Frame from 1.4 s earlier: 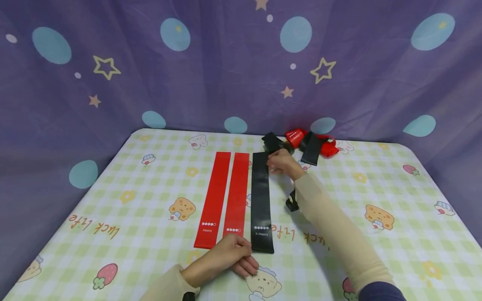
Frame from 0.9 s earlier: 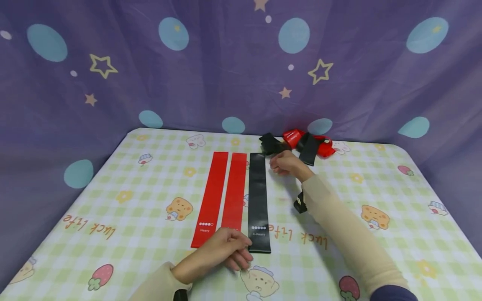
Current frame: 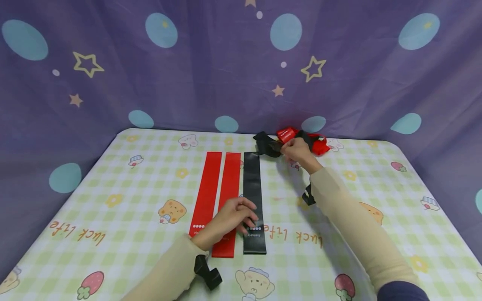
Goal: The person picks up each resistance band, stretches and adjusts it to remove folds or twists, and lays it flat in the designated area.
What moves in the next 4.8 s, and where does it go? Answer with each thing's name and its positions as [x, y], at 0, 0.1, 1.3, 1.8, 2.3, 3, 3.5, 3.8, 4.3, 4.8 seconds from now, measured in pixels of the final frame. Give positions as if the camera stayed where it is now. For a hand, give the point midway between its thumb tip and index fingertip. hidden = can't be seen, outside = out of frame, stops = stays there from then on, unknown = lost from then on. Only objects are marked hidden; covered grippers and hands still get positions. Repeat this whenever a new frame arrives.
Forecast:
black resistance band: [267, 145] [267, 145] [273, 143] [274, 142] [275, 134] [274, 140] [273, 147] [276, 155] [273, 167] [273, 175]
left hand: [249, 210] [249, 203] [270, 151] [270, 147] [269, 127] [268, 124] [263, 129] [265, 139] [264, 145] [263, 145]
right hand: [277, 152] [279, 150] [284, 153] [283, 153] [276, 146] [268, 140] [268, 157] [270, 165] [268, 183] [268, 195]

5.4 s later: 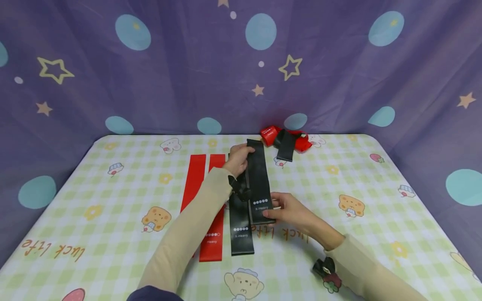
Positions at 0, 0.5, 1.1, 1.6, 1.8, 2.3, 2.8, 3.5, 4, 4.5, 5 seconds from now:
black resistance band: [259, 181] [260, 187] [260, 195] [261, 198] [262, 199] stops
left hand: [247, 146] [248, 146] [247, 152] [248, 153] [248, 154] [246, 150] [247, 148] [260, 151] [265, 156] stops
right hand: [255, 208] [257, 223] [260, 232] [262, 238] [263, 241] [270, 246] [276, 243] [286, 198] [284, 168] [281, 158] [281, 155]

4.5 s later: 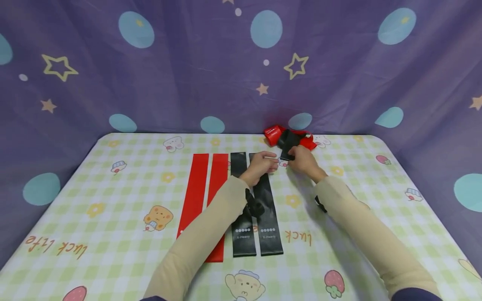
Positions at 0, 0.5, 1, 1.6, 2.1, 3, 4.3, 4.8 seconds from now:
black resistance band: [288, 142] [288, 141] [287, 145] [284, 149] [287, 142] [286, 134] [295, 130] [300, 145]
left hand: [271, 159] [269, 158] [269, 149] [279, 144] [280, 141] [281, 141] [277, 159] [283, 179]
right hand: [285, 158] [285, 155] [290, 142] [283, 143] [282, 135] [279, 121] [302, 89] [309, 90]

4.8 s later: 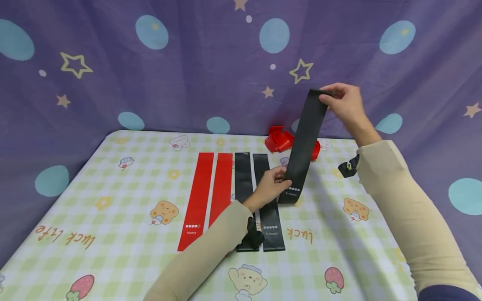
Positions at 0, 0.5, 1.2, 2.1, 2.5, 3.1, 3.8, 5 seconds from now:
black resistance band: [304, 145] [301, 169] [297, 188] [289, 197] stops
red resistance band: [316, 150] [316, 150] [316, 150] [316, 150] [316, 150] [316, 150] [303, 149] [304, 146]
left hand: [286, 178] [290, 196] [294, 215] [289, 223] [287, 225] [284, 231] [282, 237] [271, 180]
right hand: [313, 94] [301, 114] [288, 135] [279, 152] [278, 154] [279, 153] [304, 145] [303, 139]

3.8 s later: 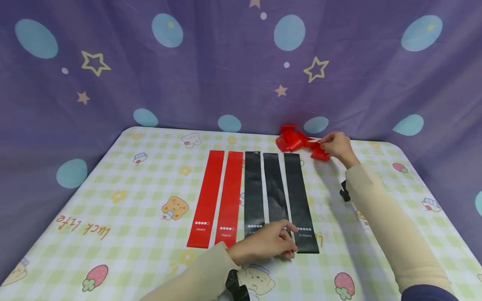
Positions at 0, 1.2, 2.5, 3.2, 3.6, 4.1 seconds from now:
red resistance band: [316, 149] [317, 146] [309, 148] [306, 165] [310, 165] [312, 166]
left hand: [292, 238] [281, 180] [285, 176] [281, 169] [291, 179] [294, 181]
right hand: [316, 146] [315, 140] [305, 147] [301, 163] [300, 171] [311, 182]

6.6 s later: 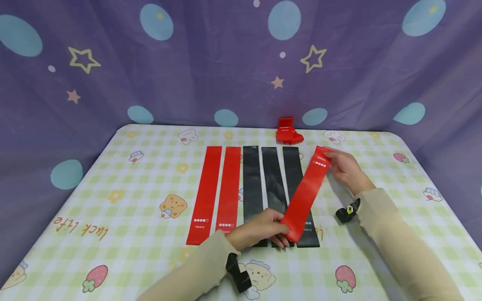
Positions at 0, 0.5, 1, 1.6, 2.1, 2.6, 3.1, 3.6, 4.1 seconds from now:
red resistance band: [305, 195] [304, 193] [298, 183] [299, 186] [301, 190] [308, 192] [316, 190] [319, 192] [320, 195]
left hand: [287, 231] [267, 214] [245, 188] [242, 166] [253, 154] [274, 144] [290, 143] [297, 146] [298, 150]
right hand: [319, 151] [331, 155] [339, 167] [341, 193] [336, 216] [335, 227] [331, 230] [327, 232] [331, 235]

